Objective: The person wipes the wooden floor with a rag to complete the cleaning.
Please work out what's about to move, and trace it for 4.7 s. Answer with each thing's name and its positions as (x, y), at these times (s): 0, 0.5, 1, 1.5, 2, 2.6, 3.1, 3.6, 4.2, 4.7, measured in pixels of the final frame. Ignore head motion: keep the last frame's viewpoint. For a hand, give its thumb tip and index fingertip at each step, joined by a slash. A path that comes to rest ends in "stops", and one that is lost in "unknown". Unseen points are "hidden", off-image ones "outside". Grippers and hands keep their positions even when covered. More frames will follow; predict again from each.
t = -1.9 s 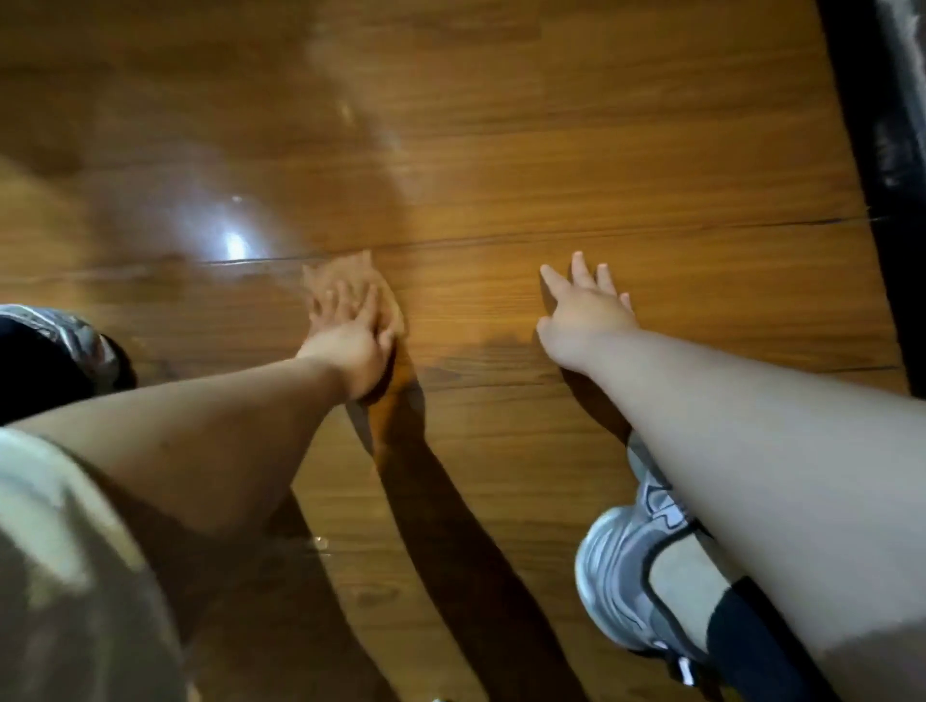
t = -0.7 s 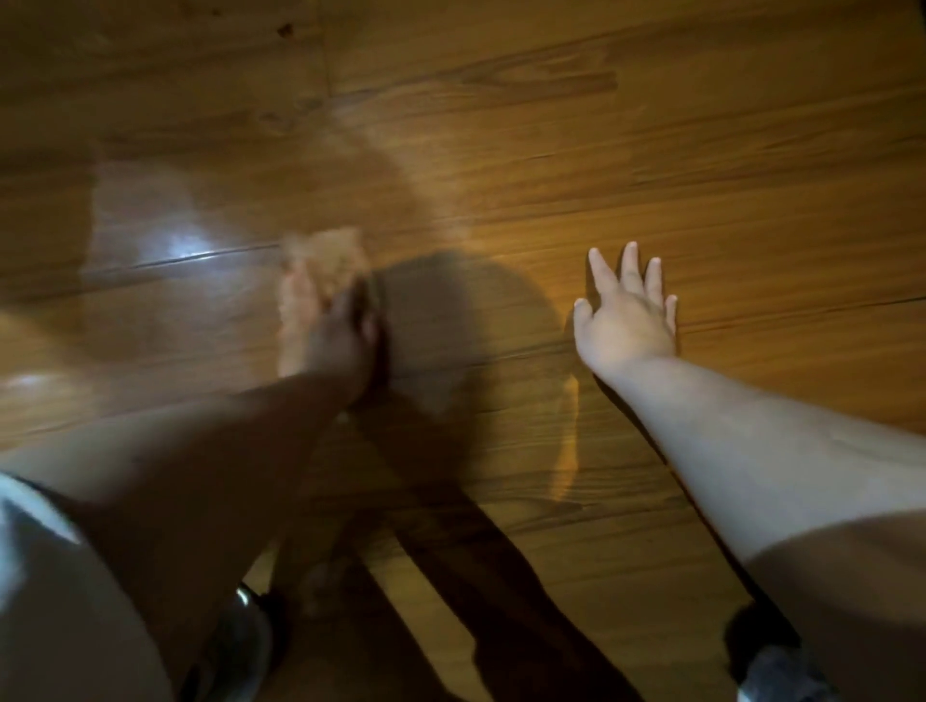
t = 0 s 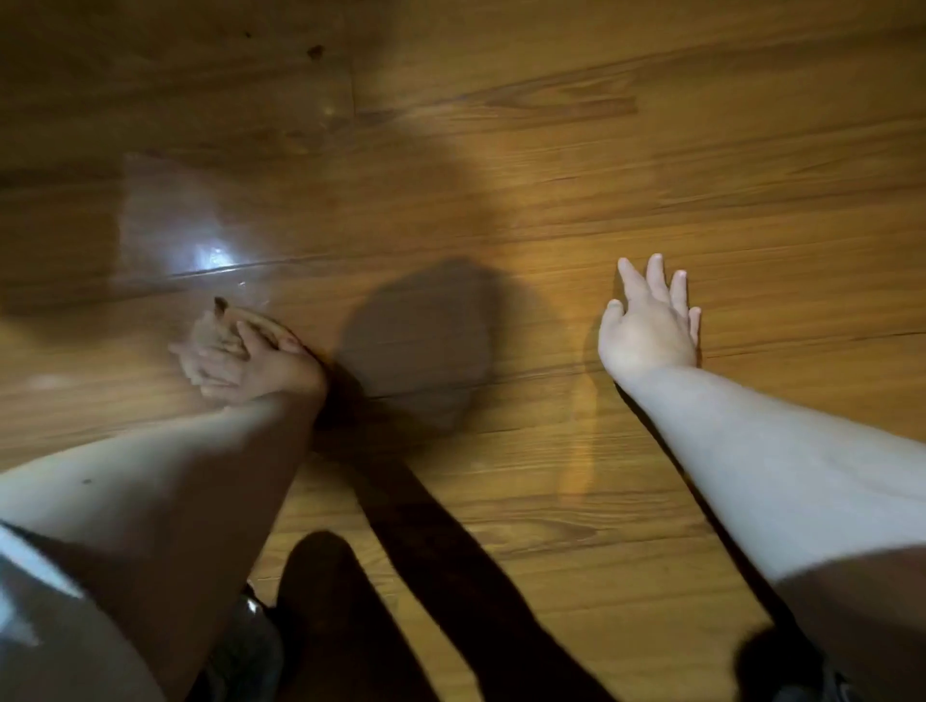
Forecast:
beige cleaning rag: (224, 336) (449, 323) (465, 318) (335, 306) (459, 204) (401, 190) (565, 136) (507, 112) (348, 217) (293, 205)
left hand: (276, 330)/(224, 329) (412, 343)/(406, 272) (339, 297)/(337, 228) (269, 266)/(268, 205) (263, 272)/(274, 206) (263, 278)/(273, 207) (261, 273)/(254, 193) (259, 268)/(245, 202) (362, 256)/(355, 209) (333, 225)/(321, 199)
right hand: (620, 303)/(626, 259) (585, 282)/(602, 250) (470, 350)/(464, 300) (358, 324)/(310, 291) (446, 237)/(445, 182) (381, 230)/(378, 193) (530, 165)/(565, 134) (487, 133)/(520, 112) (413, 212)/(431, 167) (382, 193)/(384, 144)

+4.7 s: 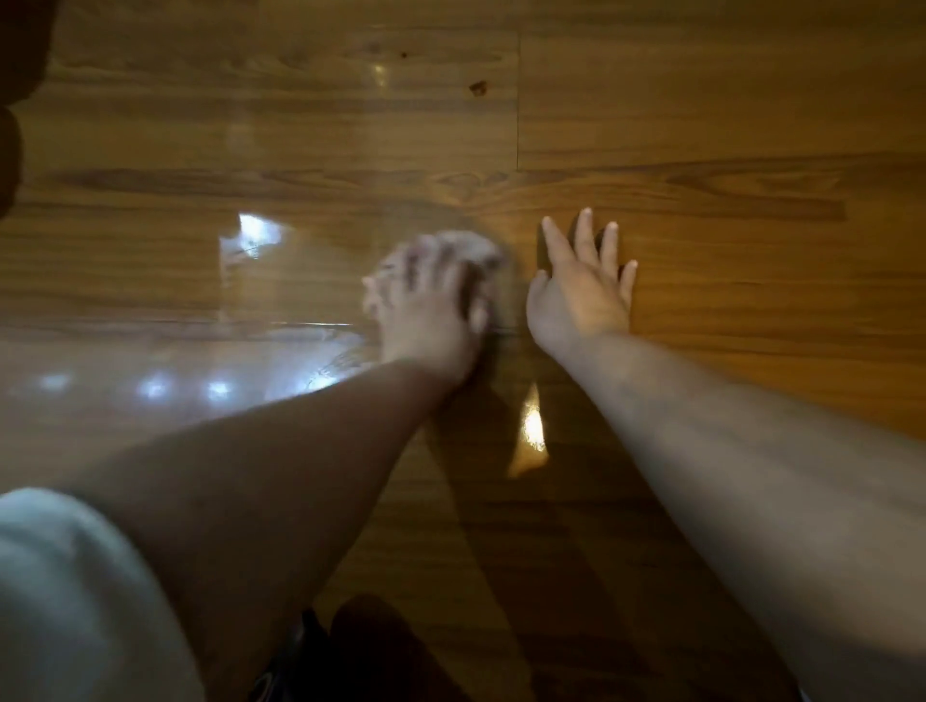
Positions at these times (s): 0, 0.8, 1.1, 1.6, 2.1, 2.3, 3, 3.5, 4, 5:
beige cleaning rag: (437, 265) (319, 236) (319, 232) (132, 337) (261, 339) (82, 430) (114, 473) (133, 497) (264, 616) (206, 490)
left hand: (482, 296)/(466, 260) (331, 274)/(329, 231) (365, 260)/(327, 217) (202, 320)/(148, 302) (281, 380)/(271, 321) (169, 430)/(174, 408) unknown
right hand: (542, 268)/(551, 211) (543, 273)/(567, 222) (542, 276)/(565, 226) (568, 333)/(596, 280) (531, 431)/(547, 369) (513, 460)/(532, 397) (463, 542)/(471, 457) (447, 518)/(473, 452) (414, 535)/(425, 469) (376, 521)/(372, 459)

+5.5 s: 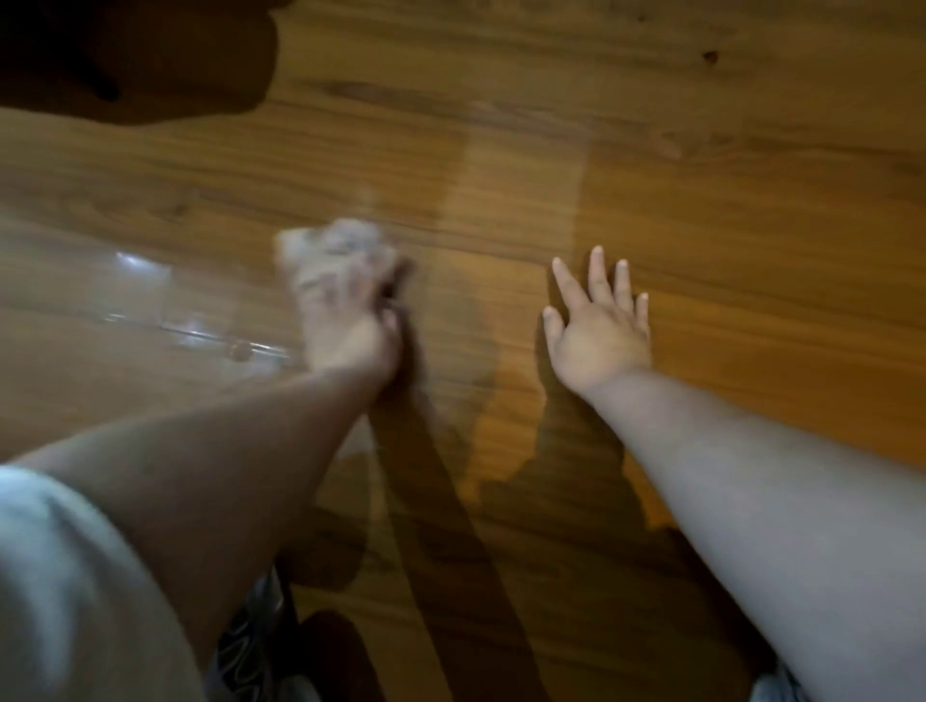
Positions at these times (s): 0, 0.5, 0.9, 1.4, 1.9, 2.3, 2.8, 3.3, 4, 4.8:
beige cleaning rag: (339, 258) (213, 207) (351, 168) (435, 239) (319, 288) (300, 325) (330, 430) (32, 380) (56, 304) (188, 283)
left hand: (385, 304)/(370, 253) (273, 225)/(280, 204) (359, 224)/(357, 172) (435, 304)/(460, 261) (368, 353)/(362, 296) (301, 362)/(302, 299) (344, 467)/(354, 401) (99, 400)/(56, 372) (239, 379)/(242, 322) (229, 326)/(234, 305)
right hand: (550, 304)/(559, 255) (545, 257)/(558, 212) (512, 225)/(523, 181) (519, 235)/(528, 194) (490, 310)/(507, 271) (437, 367)/(458, 323) (398, 388)/(406, 324) (364, 392)/(378, 335) (351, 296)/(378, 247) (367, 280)/(393, 237)

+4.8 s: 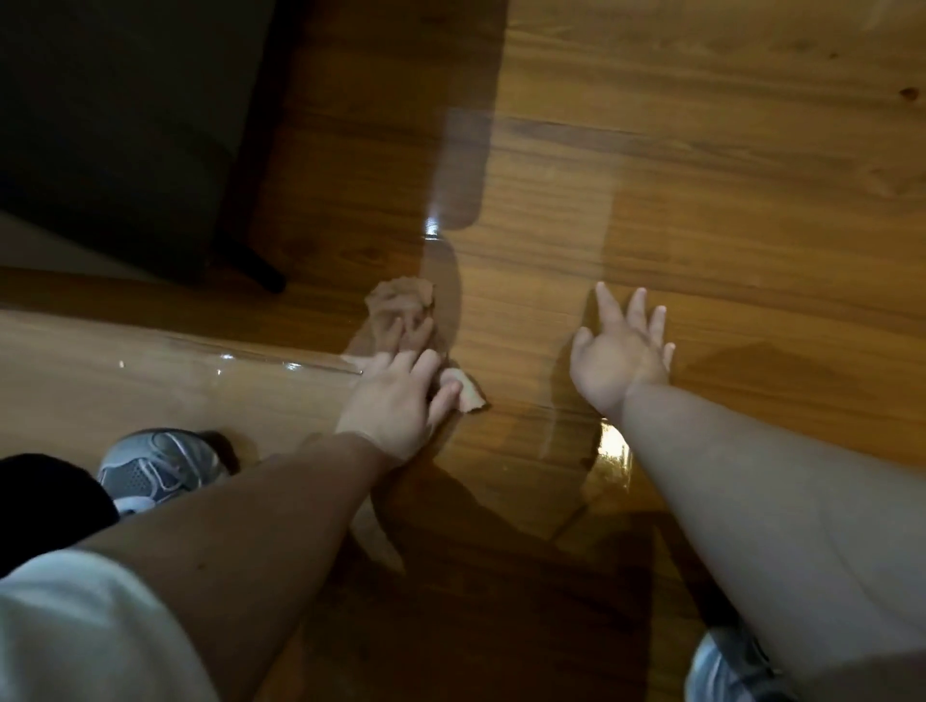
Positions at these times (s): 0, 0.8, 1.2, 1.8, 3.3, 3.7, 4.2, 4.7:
beige cleaning rag: (409, 331) (324, 271) (403, 238) (325, 149) (249, 174) (210, 265) (173, 294) (338, 213)
left hand: (448, 375)/(437, 351) (349, 291)/(320, 254) (420, 276)/(422, 239) (356, 178)/(327, 141) (284, 208)/(257, 174) (246, 300)/(220, 262) (217, 309)/(185, 279) (350, 248)/(352, 204)
right hand: (585, 325)/(603, 280) (566, 297)/(580, 251) (576, 252)/(592, 206) (561, 217)/(576, 176) (525, 190)/(540, 149) (468, 223)/(474, 181) (468, 240)/(475, 198) (462, 235)/(459, 191)

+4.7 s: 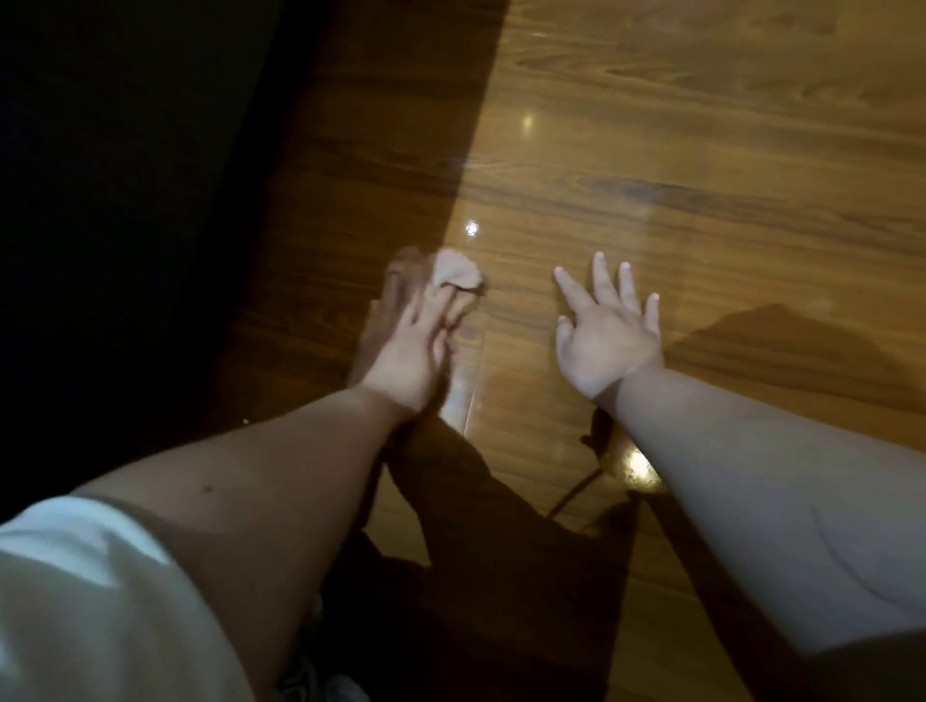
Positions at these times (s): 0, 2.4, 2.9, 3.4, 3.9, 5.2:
beige cleaning rag: (431, 290) (317, 253) (356, 298) (560, 395) (611, 321) (664, 277)
left hand: (439, 324)/(442, 274) (360, 281)/(324, 255) (382, 338)/(364, 296) (532, 435)/(564, 390) (602, 358)/(643, 305) (641, 243)/(667, 204)
right hand: (564, 313)/(561, 261) (734, 299)/(745, 260) (752, 374)/(768, 333) (728, 404)/(746, 357) (691, 306)/(703, 257) (705, 205)/(706, 188)

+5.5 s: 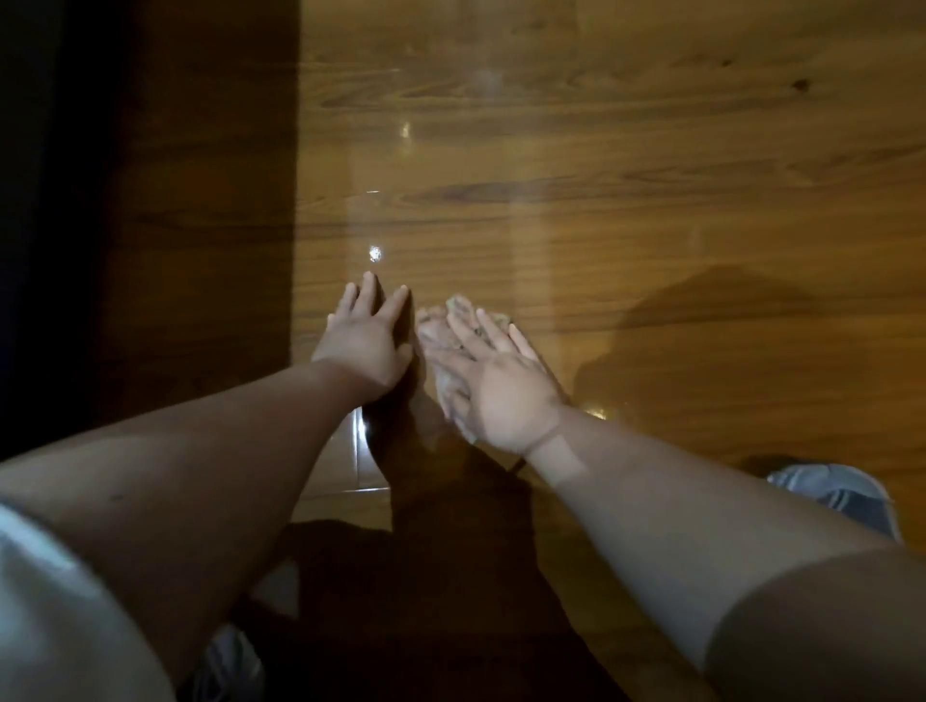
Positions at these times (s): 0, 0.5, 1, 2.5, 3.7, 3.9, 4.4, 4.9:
beige cleaning rag: (460, 347) (530, 385) (579, 353) (657, 306) (619, 160) (718, 183) (683, 113) (561, 76)
left hand: (405, 339)/(397, 278) (389, 399)/(416, 304) (335, 351)/(360, 301) (435, 274)/(428, 242) (397, 187)/(364, 102) (395, 184)/(363, 96) (372, 214)/(362, 112) (372, 215)/(331, 108)
right hand: (448, 387)/(423, 338) (498, 423)/(505, 352) (549, 384)/(579, 311) (633, 360)/(632, 275) (591, 210)/(611, 141) (669, 206)/(741, 154) (633, 140)/(687, 80) (549, 124)/(581, 72)

